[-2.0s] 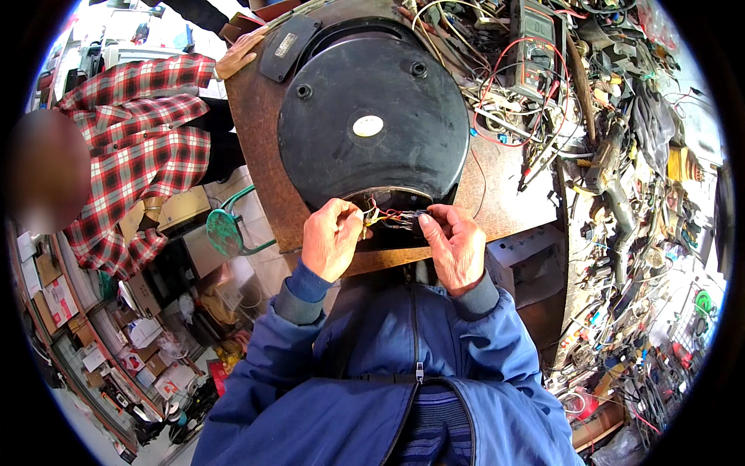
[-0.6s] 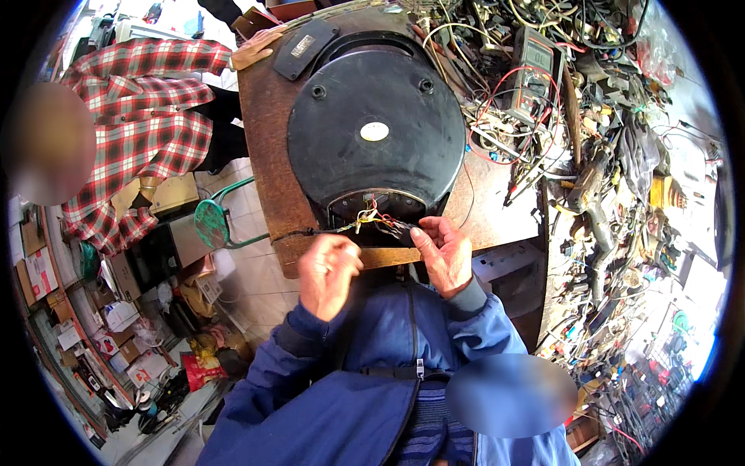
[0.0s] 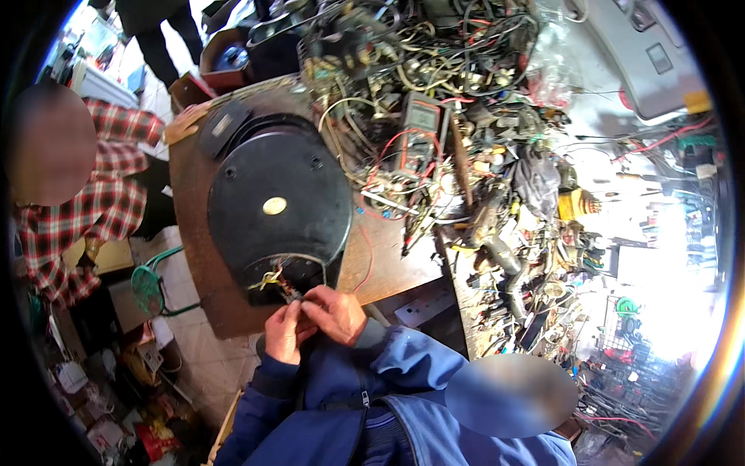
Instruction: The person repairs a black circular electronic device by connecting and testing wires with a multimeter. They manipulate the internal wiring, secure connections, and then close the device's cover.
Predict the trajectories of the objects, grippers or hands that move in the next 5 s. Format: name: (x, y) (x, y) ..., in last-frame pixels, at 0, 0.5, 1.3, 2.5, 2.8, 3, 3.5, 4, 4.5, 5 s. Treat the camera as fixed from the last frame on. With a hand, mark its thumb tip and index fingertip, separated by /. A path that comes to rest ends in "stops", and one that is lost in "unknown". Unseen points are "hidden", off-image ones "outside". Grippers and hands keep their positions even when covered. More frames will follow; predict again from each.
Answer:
red and black multimeter probes: (416, 233) (416, 233) (399, 258) (406, 253) (343, 290) (332, 291) (325, 293) stops
left hand: (294, 303)/(303, 306) (293, 301)/(300, 308) (296, 307)/(290, 305) (300, 307)/(293, 305) (312, 306)/(300, 304) (312, 306)/(300, 305) (309, 307)/(292, 307) (307, 305)/(292, 309) (312, 304)/(296, 306) (315, 304)/(297, 305)
right hand: (306, 305)/(308, 299) (418, 234)/(432, 235) (390, 265)/(389, 255) (384, 256)/(383, 255) (332, 284)/(326, 286) (317, 286)/(312, 287) (307, 289)/(304, 293) (301, 291)/(299, 296) (304, 288)/(303, 291) (307, 287)/(305, 290)

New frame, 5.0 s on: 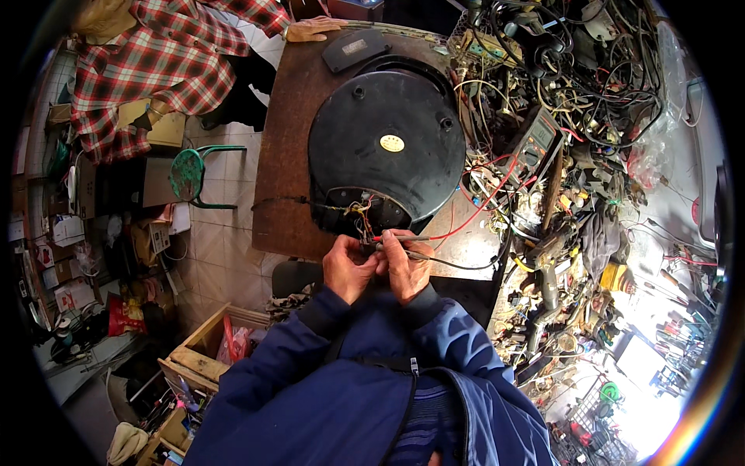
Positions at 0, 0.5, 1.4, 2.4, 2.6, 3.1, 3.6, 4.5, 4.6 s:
red and black multimeter probes: (404, 245) (410, 244) (404, 246) (402, 244) (402, 244) (403, 243) (402, 244) (534, 226) (533, 222)
left hand: (377, 253)/(358, 248) (377, 253)/(356, 250) (373, 254)/(353, 247) (381, 253)/(357, 251) (380, 254)/(358, 251) (381, 253)/(358, 251) (380, 252)/(359, 251) (376, 254)/(371, 253) (375, 254)/(371, 255)
right hand: (388, 234)/(381, 236) (398, 230)/(389, 232) (392, 231)/(385, 235) (389, 230)/(381, 236) (389, 231)/(381, 237) (388, 229)/(381, 235) (387, 231)/(382, 235) (526, 219)/(525, 229) (538, 220)/(534, 226)

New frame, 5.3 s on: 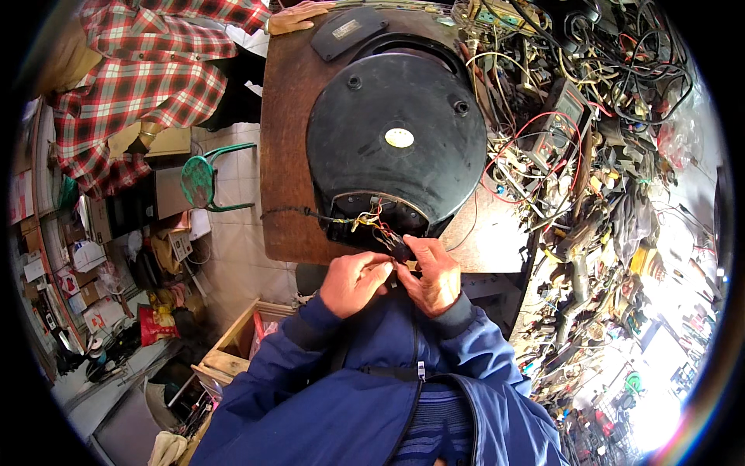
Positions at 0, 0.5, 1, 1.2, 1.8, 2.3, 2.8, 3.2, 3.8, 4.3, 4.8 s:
small black connector with coloured wires: (397, 246) (390, 245) (377, 241) (363, 241) (344, 234) (346, 232) (356, 234) (383, 234) (400, 230) (408, 229) (403, 235)
black power cord: (294, 209) (294, 209) hidden hidden hidden hidden hidden (318, 207) (297, 220) (307, 227) (302, 231)
left hand: (387, 266)/(388, 265) (362, 222)/(363, 215) (344, 220)/(344, 218) (335, 220)/(335, 218) (338, 206)/(336, 200) (340, 199)/(336, 199) (341, 194)/(336, 200) (310, 203)/(318, 189) (291, 223)/(292, 213) (306, 232)/(307, 219) (302, 235)/(304, 226)
right hand: (402, 266)/(408, 234) (401, 272)/(405, 246) (389, 277)/(393, 252) (373, 282)/(376, 256) (347, 282)/(350, 254) (349, 279)/(353, 253) (370, 276)/(374, 249) (388, 263)/(398, 240) (410, 251)/(418, 224) (408, 245)/(422, 227) (412, 247)/(423, 236)

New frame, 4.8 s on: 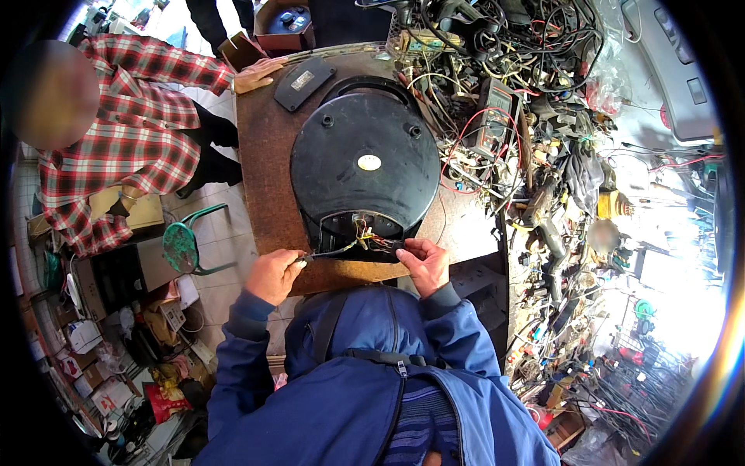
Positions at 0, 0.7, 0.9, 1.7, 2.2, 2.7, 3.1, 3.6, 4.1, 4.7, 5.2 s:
left hand: (302, 264)/(301, 255) (301, 250)/(302, 242) (303, 246)/(308, 231) (308, 252)/(316, 236) (308, 250)/(314, 235) (308, 248)/(315, 234) (310, 250)/(315, 237) (308, 254)/(311, 246) (308, 245)/(312, 237) (309, 246)/(312, 238) (315, 245)/(314, 243)
right hand: (399, 252)/(405, 242) (400, 255)/(404, 246) (399, 257)/(402, 249) (401, 258)/(403, 254) (403, 257)/(403, 256) (401, 256)/(403, 255) (402, 254)/(410, 257) (400, 251)/(407, 252) stops

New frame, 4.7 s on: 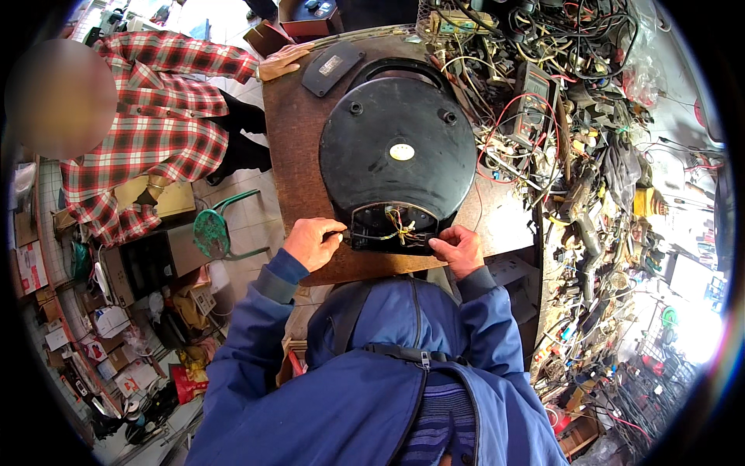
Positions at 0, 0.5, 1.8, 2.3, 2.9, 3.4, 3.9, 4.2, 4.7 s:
black round electric griddle: (398, 155) (398, 155) (398, 155) (399, 159) (388, 167) (330, 102) (352, 177) (367, 208) (369, 186)
small black connector with coloured wires: (418, 239) (417, 240) (415, 241) (402, 245) (402, 245) hidden hidden hidden hidden
black power cord: (340, 234) (338, 235) (334, 234) (280, 145) stops
left hand: (339, 236)/(343, 228) (345, 235)/(345, 232) (345, 233)/(336, 227) (326, 165)/(324, 167) (329, 157)/(334, 169) (290, 160)/(283, 133) (296, 179)/(259, 149) (308, 219)/(286, 200) (295, 195)/(291, 174)
right hand: (432, 241)/(437, 240) (431, 242)/(437, 240) (429, 244)/(436, 240) (464, 175)/(466, 185) (447, 163)/(455, 168) (412, 107)/(416, 56) (438, 148)/(445, 104) (446, 219)/(450, 196) (443, 212)/(435, 190)

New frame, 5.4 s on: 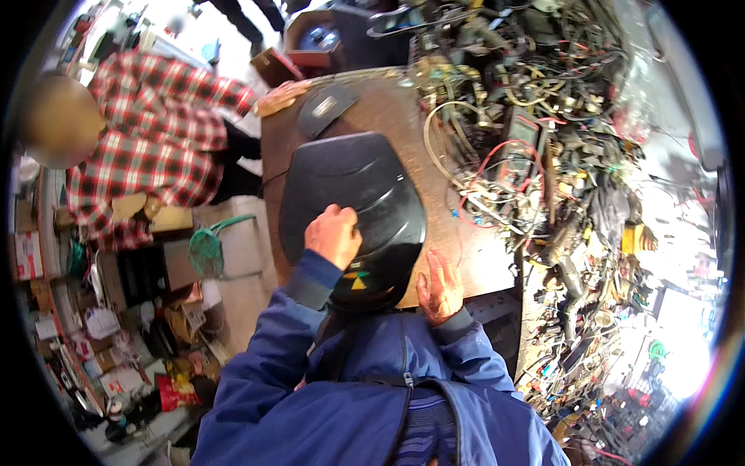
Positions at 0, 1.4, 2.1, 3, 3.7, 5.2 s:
left hand: (352, 232)/(349, 225) (316, 227)/(319, 222) (327, 223)/(329, 218) (311, 231)/(312, 227) (314, 230)/(313, 227) (273, 208)/(264, 194)
right hand: (420, 277)/(426, 254) (345, 237)/(345, 229) (358, 225)/(351, 218) (425, 162)/(427, 154) (423, 139)/(420, 123) (403, 299)/(418, 284)

